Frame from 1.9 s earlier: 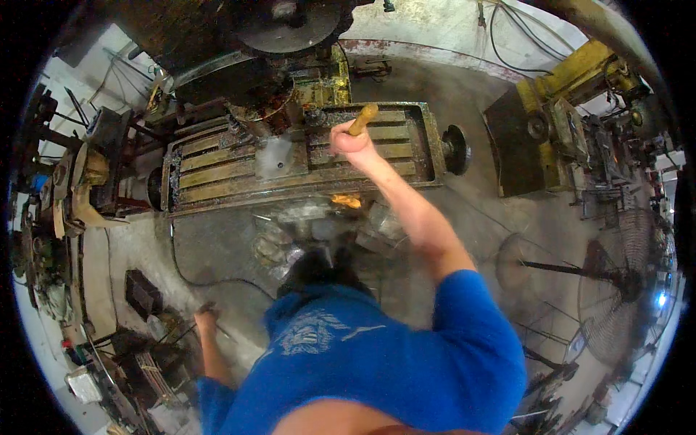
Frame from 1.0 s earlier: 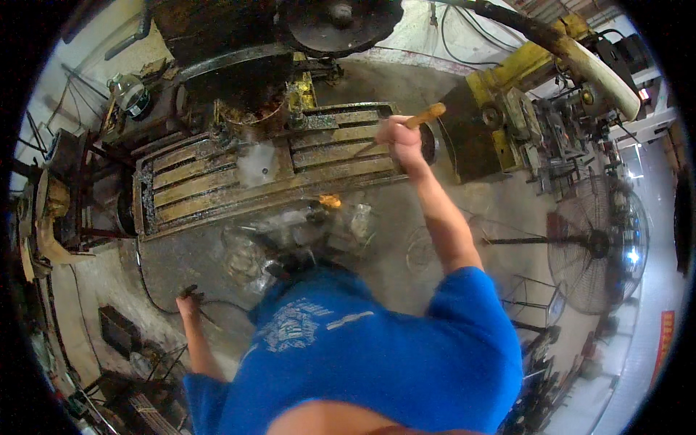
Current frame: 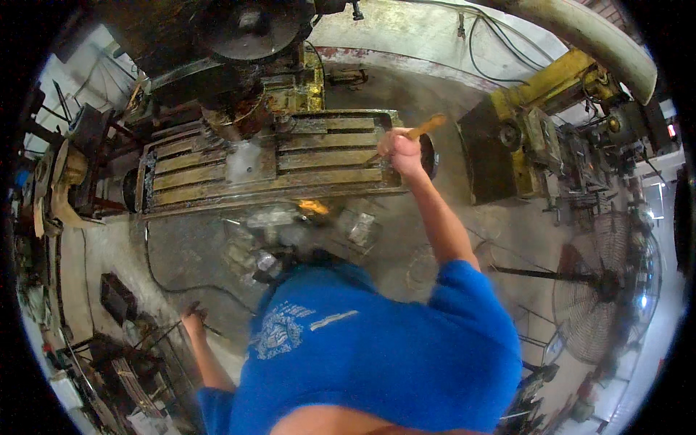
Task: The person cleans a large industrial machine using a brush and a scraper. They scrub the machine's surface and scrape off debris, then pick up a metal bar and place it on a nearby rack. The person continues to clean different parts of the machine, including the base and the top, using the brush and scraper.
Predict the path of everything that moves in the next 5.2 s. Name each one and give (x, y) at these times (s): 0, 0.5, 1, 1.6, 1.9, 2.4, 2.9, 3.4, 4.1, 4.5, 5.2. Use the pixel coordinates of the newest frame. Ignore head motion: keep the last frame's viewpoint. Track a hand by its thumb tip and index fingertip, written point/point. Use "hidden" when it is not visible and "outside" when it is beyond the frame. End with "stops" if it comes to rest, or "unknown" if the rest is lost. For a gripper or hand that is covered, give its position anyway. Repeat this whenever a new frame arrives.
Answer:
long metal file scraper with wooden handle: (405, 138) (426, 137) (338, 156) (352, 176) (316, 170) (407, 158) (357, 171) (417, 171) (311, 124) (312, 125) (364, 138)
small dark-handled brush: (198, 318) (197, 321) (194, 316) (198, 325) (192, 324) (201, 323) (196, 318) (198, 310) (204, 334) (202, 329) (197, 331)
left hand: (197, 309)/(197, 301) (198, 314)/(196, 305) (196, 308)/(195, 299) (198, 317)/(198, 310) (192, 318)/(191, 310) (204, 316)/(201, 308) (197, 312)/(196, 303) (199, 304)/(198, 295) (203, 325)/(201, 317) (201, 320)/(200, 312) (196, 325)/(194, 316)
right hand: (394, 139)/(396, 148) (413, 132)/(420, 144) (330, 156)/(329, 166) (331, 191)/(352, 187) (305, 185)/(305, 188) (386, 167)/(399, 172) (339, 184)/(354, 185) (401, 174)/(405, 180) (298, 130)/(301, 133) (301, 132)/(308, 137) (350, 137)/(354, 149)

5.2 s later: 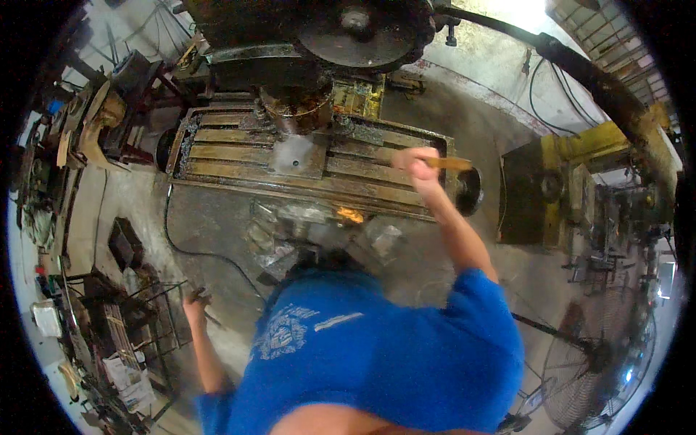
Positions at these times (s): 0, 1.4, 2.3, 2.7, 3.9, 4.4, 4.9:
long metal file scraper with wooden handle: (422, 162) (394, 87) (389, 78) (358, 107) (458, 103) (462, 111) (374, 129)
small dark-handled brush: (200, 303) (201, 327) (207, 330) (210, 332) (208, 327) (209, 323) (211, 321)
left hand: (201, 297)/(201, 288) (198, 318)/(199, 309) (210, 323)/(207, 317) (208, 325)/(208, 316) (210, 321)/(206, 313) (210, 317)/(208, 307) (211, 315)/(211, 304)
right hand: (409, 159)/(408, 170) (382, 80)/(385, 87) (365, 84)/(367, 82) (350, 88)/(350, 83) (442, 105)/(449, 114) (444, 112)/(452, 119) (366, 135)/(369, 140)

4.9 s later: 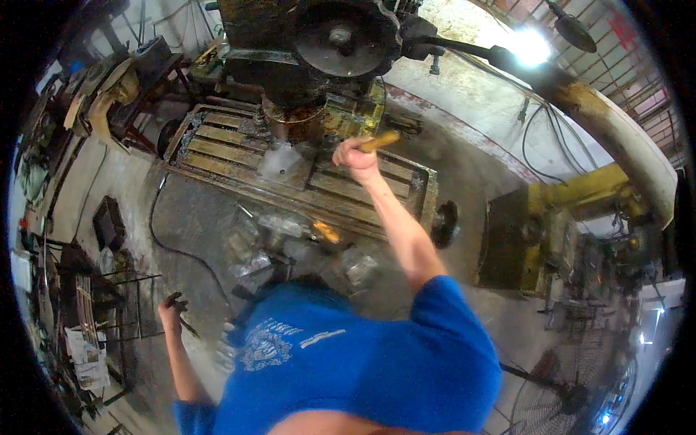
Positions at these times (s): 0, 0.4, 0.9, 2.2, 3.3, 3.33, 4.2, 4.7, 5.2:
long metal file scraper with wooden handle: (359, 150) (363, 155) (404, 160) (323, 247) (322, 237) (320, 235) (307, 251) (319, 265) (326, 266)
small dark-handled brush: (176, 311) (176, 325) (175, 318) (177, 178) (197, 158) (196, 158) (206, 165) stops
left hand: (177, 306)/(179, 295) (180, 317)/(177, 307) (175, 311)/(179, 303) (177, 188)/(188, 178) (204, 187)/(217, 168) (204, 188)/(217, 169) (312, 234)/(303, 246) (321, 245)/(308, 249) (328, 244)/(317, 247)
right hand: (350, 153)/(353, 160) (350, 154)/(353, 162) (389, 160)/(390, 162) (316, 273)/(315, 250) (311, 279)/(319, 261) (310, 278)/(318, 260) (310, 267)/(313, 262) (321, 265)/(323, 269) (330, 266)/(330, 271)

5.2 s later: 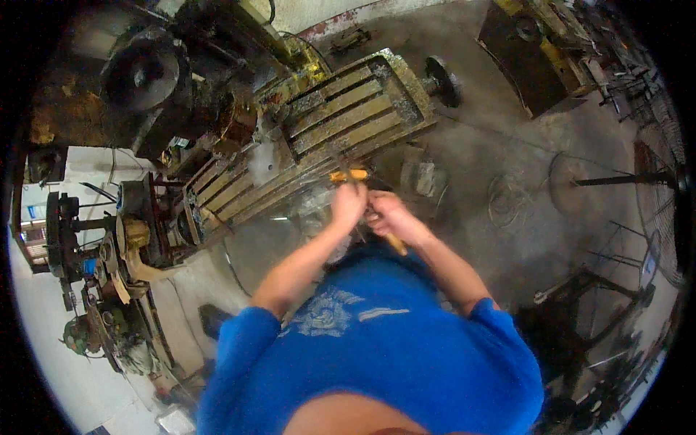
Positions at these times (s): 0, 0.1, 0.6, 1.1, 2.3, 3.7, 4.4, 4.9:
long metal file scraper with wooden handle: (370, 204) (355, 211) (376, 204) (377, 190) (379, 181) (356, 178) (393, 160) (332, 174)
left hand: (358, 185)/(354, 195) (347, 192)/(345, 199) (367, 182)/(362, 193) (370, 178)/(364, 187) (373, 162)/(373, 174) (356, 169)/(355, 179) (392, 150)/(385, 159) (326, 166)/(336, 174)
right hand: (369, 201)/(372, 206) (360, 207)/(364, 210) (377, 199)/(378, 204) (383, 198)/(385, 200) (389, 192)/(385, 186) (363, 181)/(362, 183) (396, 159)/(395, 166) (334, 169)/(336, 173)

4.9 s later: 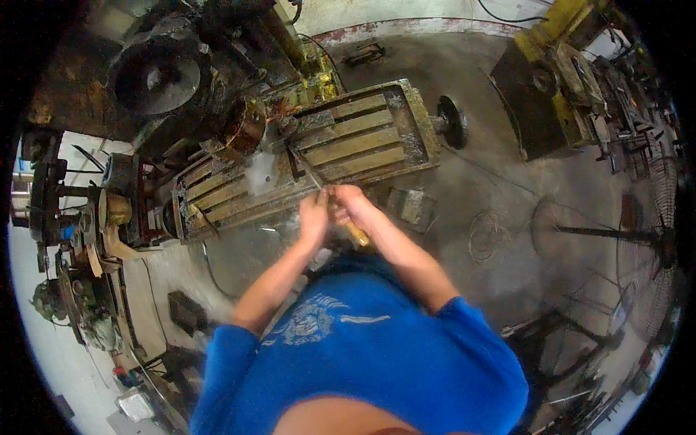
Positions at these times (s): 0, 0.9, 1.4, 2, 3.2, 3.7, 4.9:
long metal file scraper with wooden handle: (328, 198) (371, 194) (377, 187) (363, 159) (320, 177) (318, 168) (320, 170)
left hand: (324, 189)/(332, 198) (368, 186)/(366, 200) (365, 190)/(366, 196) (305, 231)/(310, 231) (297, 220)/(301, 226) (318, 217)/(321, 227) (322, 156)/(316, 161)
right hand: (332, 193)/(333, 197) (373, 189)/(371, 199) (378, 183)/(376, 185) (365, 158)/(368, 160) (324, 175)/(326, 178) stops

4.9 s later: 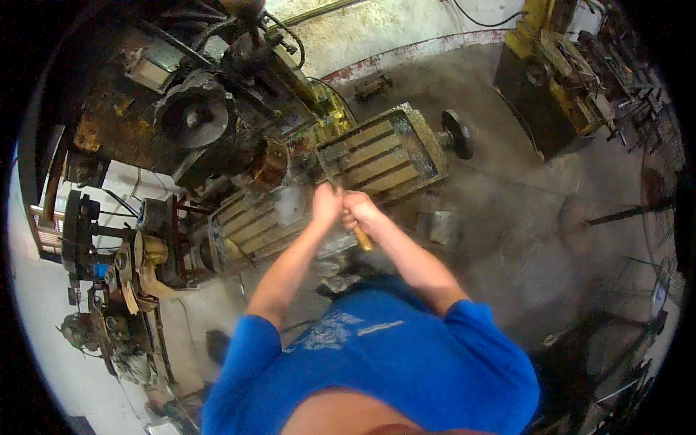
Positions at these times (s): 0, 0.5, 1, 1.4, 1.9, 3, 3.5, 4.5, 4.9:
long metal file scraper with wooden handle: (340, 198) (342, 201) (348, 203) (367, 207) (393, 193) (313, 259) (275, 243) (262, 234) (272, 231)
left hand: (341, 185)/(337, 191) (345, 187)/(339, 195) (351, 182)/(345, 188) (366, 190)/(359, 198) (389, 181)/(382, 185) (311, 265)/(320, 270) (285, 270)/(297, 273) (269, 263)/(284, 272) (279, 269)/(291, 278)
right hand: (345, 203)/(348, 202) (348, 207)/(350, 206) (352, 201)/(357, 201) (366, 211)/(370, 211) (386, 197)/(390, 200) (326, 264)/(323, 265) (273, 247)/(270, 245) (255, 238)/(259, 235) (270, 239)/(274, 233)

